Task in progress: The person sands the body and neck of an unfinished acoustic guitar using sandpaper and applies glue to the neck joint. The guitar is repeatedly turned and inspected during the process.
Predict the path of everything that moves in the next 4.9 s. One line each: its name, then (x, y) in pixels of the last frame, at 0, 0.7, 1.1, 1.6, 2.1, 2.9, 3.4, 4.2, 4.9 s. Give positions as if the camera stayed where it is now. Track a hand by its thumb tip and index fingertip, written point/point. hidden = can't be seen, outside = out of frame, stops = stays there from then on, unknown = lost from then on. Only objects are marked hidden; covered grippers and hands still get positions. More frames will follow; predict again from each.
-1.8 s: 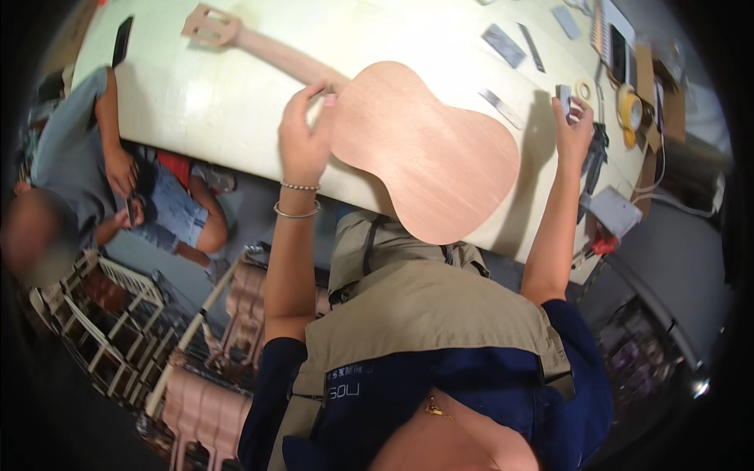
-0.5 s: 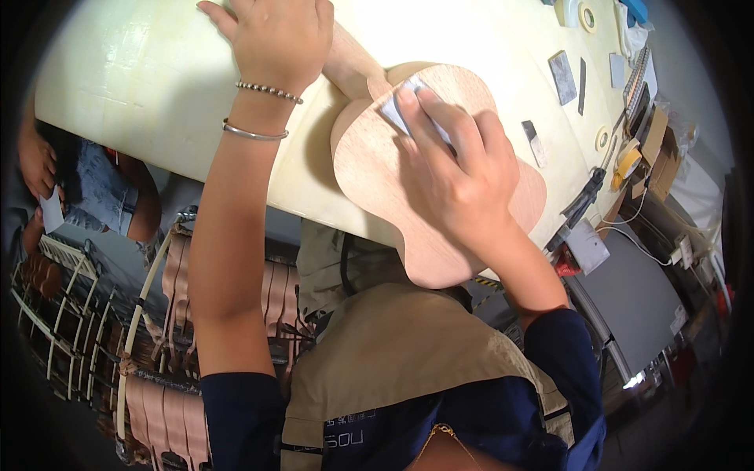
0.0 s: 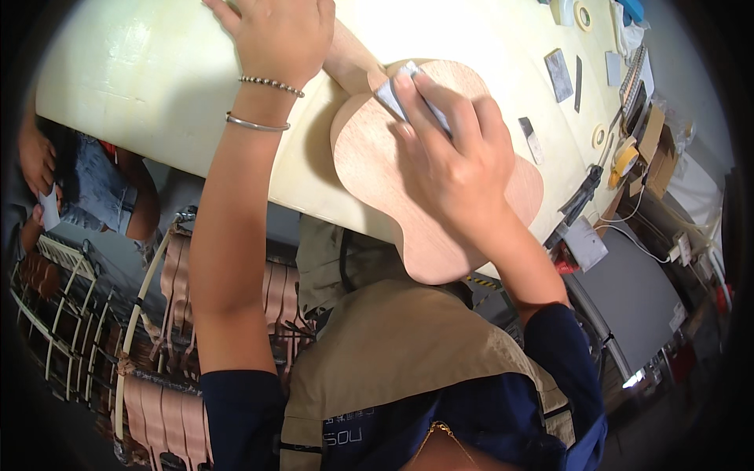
unfinished wooden guitar: (384, 144) (391, 146) (382, 143) (382, 143) (390, 147) (384, 142) (381, 148) (415, 137) (415, 74)
grey sandpaper block: (404, 95) (426, 133) (399, 96) (398, 96) (403, 114) (396, 106) (404, 120) (580, 131) (580, 131)
right hand: (420, 140)/(416, 99) (425, 153)/(424, 115) (416, 140)/(411, 99) (418, 146)/(413, 109) (418, 149)/(406, 117) (415, 145)/(409, 110) (419, 144)/(415, 109) (502, 250)/(482, 204) (553, 296)/(566, 222)

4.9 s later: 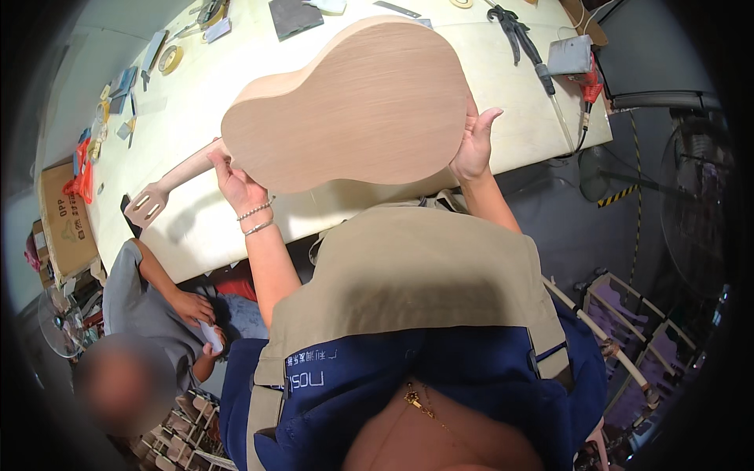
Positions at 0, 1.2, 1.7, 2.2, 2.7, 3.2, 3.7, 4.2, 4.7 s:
unfinished wooden guitar: (283, 132) (288, 125) (297, 113) (304, 110) (315, 110) (335, 123) (382, 120) (385, 119) (390, 109)
left hand: (208, 158)/(220, 138) (211, 143)/(227, 132) (212, 137)/(234, 117) (200, 134)/(217, 117) (185, 144)/(198, 103) (257, 120)/(194, 104) (304, 113)/(228, 86) (121, 150)/(124, 118) (103, 166)/(113, 123)
right hand: (505, 108)/(450, 70) (528, 96)/(453, 47) (531, 91)/(472, 62) (526, 94)/(473, 73) (458, 134)/(467, 100) (461, 119)/(470, 87) (474, 120)/(472, 97) (492, 116)/(478, 99) (501, 113)/(481, 98)

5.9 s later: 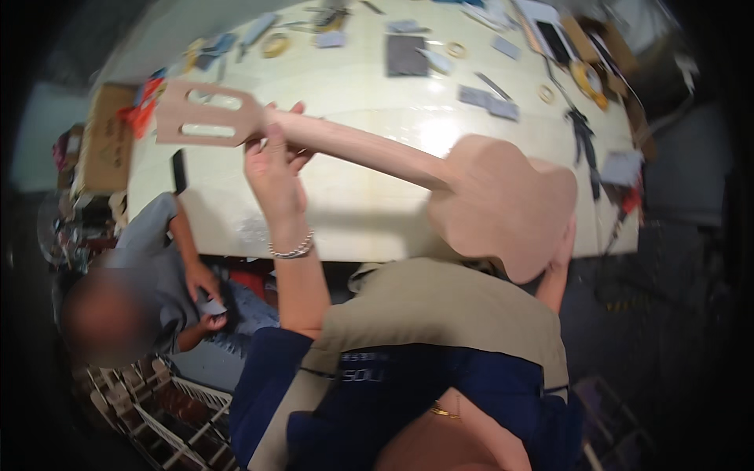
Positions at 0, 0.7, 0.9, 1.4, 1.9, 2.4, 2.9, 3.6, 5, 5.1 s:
unfinished wooden guitar: (474, 194) (511, 211) (511, 220) (523, 231) (530, 231) (533, 231) (534, 228) (533, 230) (495, 177) (487, 173)
grey sandpaper block: (503, 108) (491, 104) (356, 158) (322, 166) (326, 164) (331, 169) (341, 169) (349, 170) (466, 116) (466, 116)
left hand: (274, 126)/(276, 107) (301, 173)/(311, 181) (307, 157)/(312, 155) (312, 158)/(314, 154) (316, 156)/(319, 155) (314, 155)/(319, 155) (316, 155)/(321, 156) (316, 156)/(322, 155) (240, 205)/(255, 123) (242, 190)/(251, 125)
right hand: (569, 219)/(552, 201) (502, 121)/(501, 104) (398, 170)/(382, 151) (369, 180)/(347, 169) (374, 177)/(349, 167) (378, 181)/(354, 168) (390, 177)/(363, 171) (388, 177)/(364, 171) (572, 196)/(549, 183) (572, 201)/(550, 188)

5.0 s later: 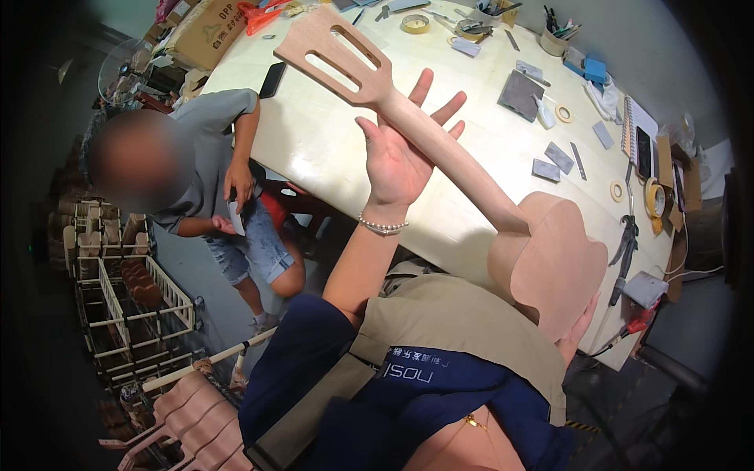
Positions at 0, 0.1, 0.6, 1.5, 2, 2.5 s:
unfinished wooden guitar: (540, 238) (532, 230) (518, 219) (511, 229) (523, 274) (531, 269)
left hand: (352, 116)/(392, 68) (357, 108)/(386, 68) (385, 101)/(410, 71) (372, 68)/(380, 74) (410, 154)/(418, 161) (442, 182)/(424, 181)
right hand: (595, 286)/(582, 266) (594, 291)/(581, 271) (573, 331)/(561, 317) (571, 324)/(558, 312) (595, 309)/(586, 319) (545, 176)/(546, 166)

